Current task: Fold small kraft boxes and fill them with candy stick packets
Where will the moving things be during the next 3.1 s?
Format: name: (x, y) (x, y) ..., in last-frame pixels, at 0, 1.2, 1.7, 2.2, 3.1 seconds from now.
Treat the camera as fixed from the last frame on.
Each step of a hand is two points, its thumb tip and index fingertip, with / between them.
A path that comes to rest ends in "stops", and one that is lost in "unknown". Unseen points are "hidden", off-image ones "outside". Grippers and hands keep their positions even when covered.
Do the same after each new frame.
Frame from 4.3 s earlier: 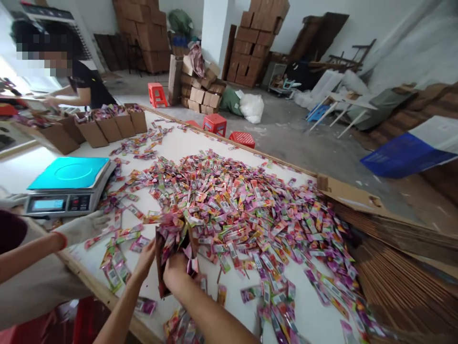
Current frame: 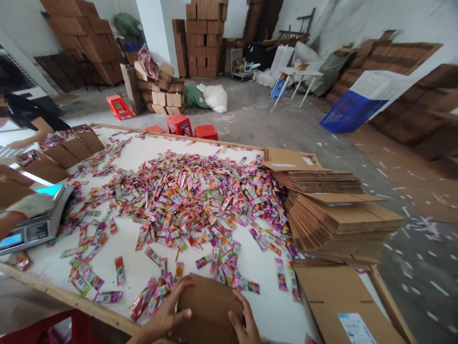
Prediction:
small kraft box: (208, 311) hidden (147, 249) (147, 243) (143, 239)
handful of candy stick packets: hidden (213, 211) (206, 223) (182, 238) hidden
right hand: (232, 313)/(233, 296) (212, 207)/(213, 203) (209, 216)/(212, 211) (180, 227)/(183, 230) unknown

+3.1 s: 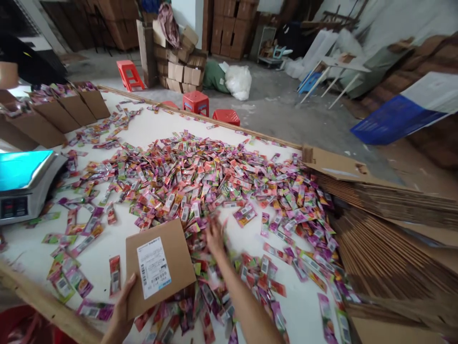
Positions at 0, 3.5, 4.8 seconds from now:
small kraft box: (160, 266) outside outside
small kraft box: (397, 332) (238, 339) outside
left hand: (142, 272)/(143, 268) outside/(224, 284) outside

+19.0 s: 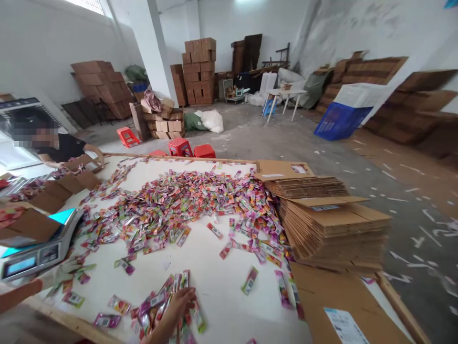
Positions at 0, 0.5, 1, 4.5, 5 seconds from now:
small kraft box: hidden (218, 306) (202, 307) (150, 253) (149, 254)
left hand: (196, 286)/(196, 291) (185, 255)/(188, 255) (195, 299)/(189, 266) (134, 280)/(135, 283) (136, 282)/(137, 286)

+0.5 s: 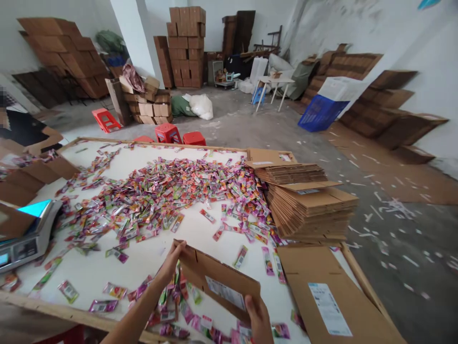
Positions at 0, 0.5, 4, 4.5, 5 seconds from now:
small kraft box: (218, 282) (204, 285) (142, 263) stops
left hand: (183, 240)/(185, 240) (193, 278)/(186, 250) (129, 268)/(129, 271) (131, 270)/(132, 273) (128, 272)/(130, 277)
right hand: (247, 294)/(240, 283) (217, 284)/(227, 267) (160, 239)/(157, 242) (191, 200)/(190, 203) (157, 223)/(157, 225)

